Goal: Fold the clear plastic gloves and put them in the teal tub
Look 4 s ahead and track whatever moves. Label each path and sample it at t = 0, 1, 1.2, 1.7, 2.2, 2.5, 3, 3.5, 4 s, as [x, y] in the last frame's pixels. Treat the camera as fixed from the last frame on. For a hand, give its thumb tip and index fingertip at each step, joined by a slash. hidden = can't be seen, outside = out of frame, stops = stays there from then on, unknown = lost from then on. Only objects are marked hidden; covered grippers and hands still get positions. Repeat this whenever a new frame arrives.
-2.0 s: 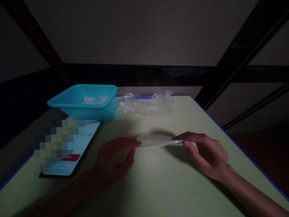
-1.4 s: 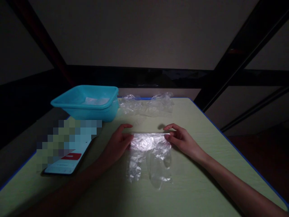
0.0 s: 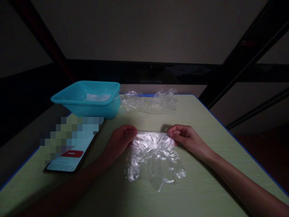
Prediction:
clear plastic glove: [154, 154] [152, 155] [151, 155] [151, 156] [151, 157] [151, 164] [155, 189] [158, 185] [159, 149]
left hand: [138, 132]/[137, 134] [136, 132]/[134, 128] [135, 131]/[133, 125] [135, 131]/[132, 123] [135, 132]/[133, 121] [137, 134]/[137, 124] [148, 148]/[152, 137] [148, 143]/[149, 133] [128, 126]/[123, 120]
right hand: [166, 134]/[169, 137] [165, 135]/[169, 138] [164, 135]/[169, 138] [164, 135]/[168, 139] [167, 127]/[167, 129] [165, 142]/[169, 138] [158, 163]/[165, 157] [155, 160]/[164, 152] [168, 131]/[176, 131]

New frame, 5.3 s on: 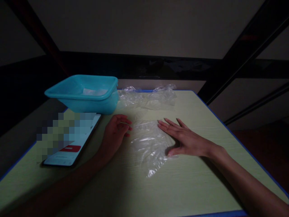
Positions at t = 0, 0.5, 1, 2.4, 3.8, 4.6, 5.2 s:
clear plastic glove: [151, 145] [152, 143] [153, 143] [154, 141] [156, 133] [152, 130] [151, 130]
left hand: [130, 125]/[126, 119] [131, 125]/[128, 121] [131, 130]/[131, 123] [147, 167]/[149, 143] [141, 142]/[143, 142] [140, 134]/[139, 129] [140, 133]/[137, 124]
right hand: [166, 157]/[157, 125] [167, 155]/[159, 123] [178, 159]/[178, 159] [176, 150]/[175, 154] [175, 132]/[176, 136] [167, 123]/[167, 124] [168, 129]/[165, 119]

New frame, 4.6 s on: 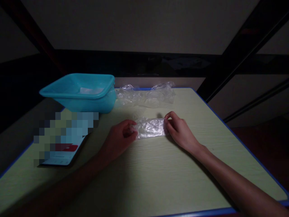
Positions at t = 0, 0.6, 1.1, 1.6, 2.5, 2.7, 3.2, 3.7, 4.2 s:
left hand: [138, 133]/[137, 128] [138, 132]/[135, 123] [136, 130]/[132, 122] [138, 117]/[137, 120] [135, 116]/[136, 120] [135, 116]/[137, 118] [156, 136]/[158, 124] [159, 141]/[159, 125] [159, 141]/[159, 125]
right hand: [165, 121]/[164, 122] [166, 127]/[163, 117] stops

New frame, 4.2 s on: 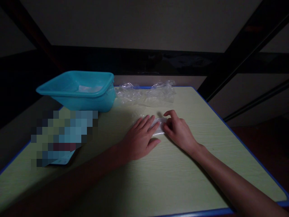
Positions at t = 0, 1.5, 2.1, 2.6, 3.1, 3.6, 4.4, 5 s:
left hand: [159, 141]/[159, 125] [159, 142]/[158, 124] [153, 141]/[150, 122] [146, 140]/[144, 121] [145, 140]/[142, 119] [157, 159]/[160, 132] [153, 156]/[156, 132] [148, 147]/[147, 123]
right hand: [166, 125]/[162, 117] [153, 148]/[157, 122] [152, 150]/[149, 126] [153, 149]/[146, 132] [152, 150]/[155, 122] stops

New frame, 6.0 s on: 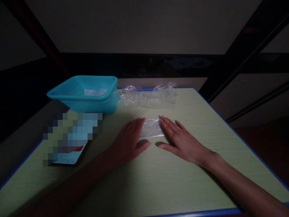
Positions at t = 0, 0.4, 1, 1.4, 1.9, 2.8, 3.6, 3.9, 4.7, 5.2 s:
clear plastic glove: [151, 127] [153, 128] [153, 127] [151, 128] [150, 128] [152, 138] stops
left hand: [148, 142]/[146, 121] [148, 141]/[146, 120] [145, 138]/[145, 119] [141, 131]/[139, 115] [143, 132]/[140, 117] [145, 135]/[148, 131] [145, 138]/[147, 140] stops
right hand: [157, 147]/[158, 121] [165, 134]/[164, 134] [173, 122]/[171, 127] [160, 136]/[160, 134] [160, 137]/[160, 133] [163, 131]/[160, 127] [158, 121]/[162, 121] [159, 118]/[162, 120] [158, 125]/[162, 120] [158, 120]/[164, 116]

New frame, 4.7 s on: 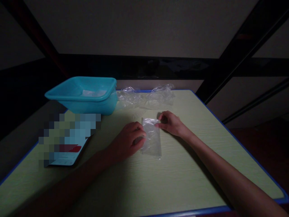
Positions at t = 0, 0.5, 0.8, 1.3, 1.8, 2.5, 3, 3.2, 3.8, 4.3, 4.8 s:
clear plastic glove: [151, 137] [151, 137] [151, 137] [151, 136] [149, 139] [146, 137] [146, 129] [149, 124] [147, 123] [147, 123] [150, 123]
left hand: [144, 138]/[146, 140] [144, 138]/[146, 140] [141, 131]/[142, 125] [143, 122]/[140, 114] [145, 121]/[145, 126] [140, 119]/[138, 124] [140, 119]/[140, 124] [145, 124]/[143, 128] [145, 124]/[141, 127] [144, 124]/[141, 124] [143, 124]/[144, 124]
right hand: [156, 125]/[160, 121] [156, 121]/[162, 117] [157, 117]/[162, 111] [157, 116]/[163, 108] [155, 118]/[161, 109] [152, 118]/[155, 118] [148, 124]/[151, 126] [150, 121]/[155, 123] [154, 124]/[155, 121] [154, 123]/[156, 120] [155, 123]/[156, 123]

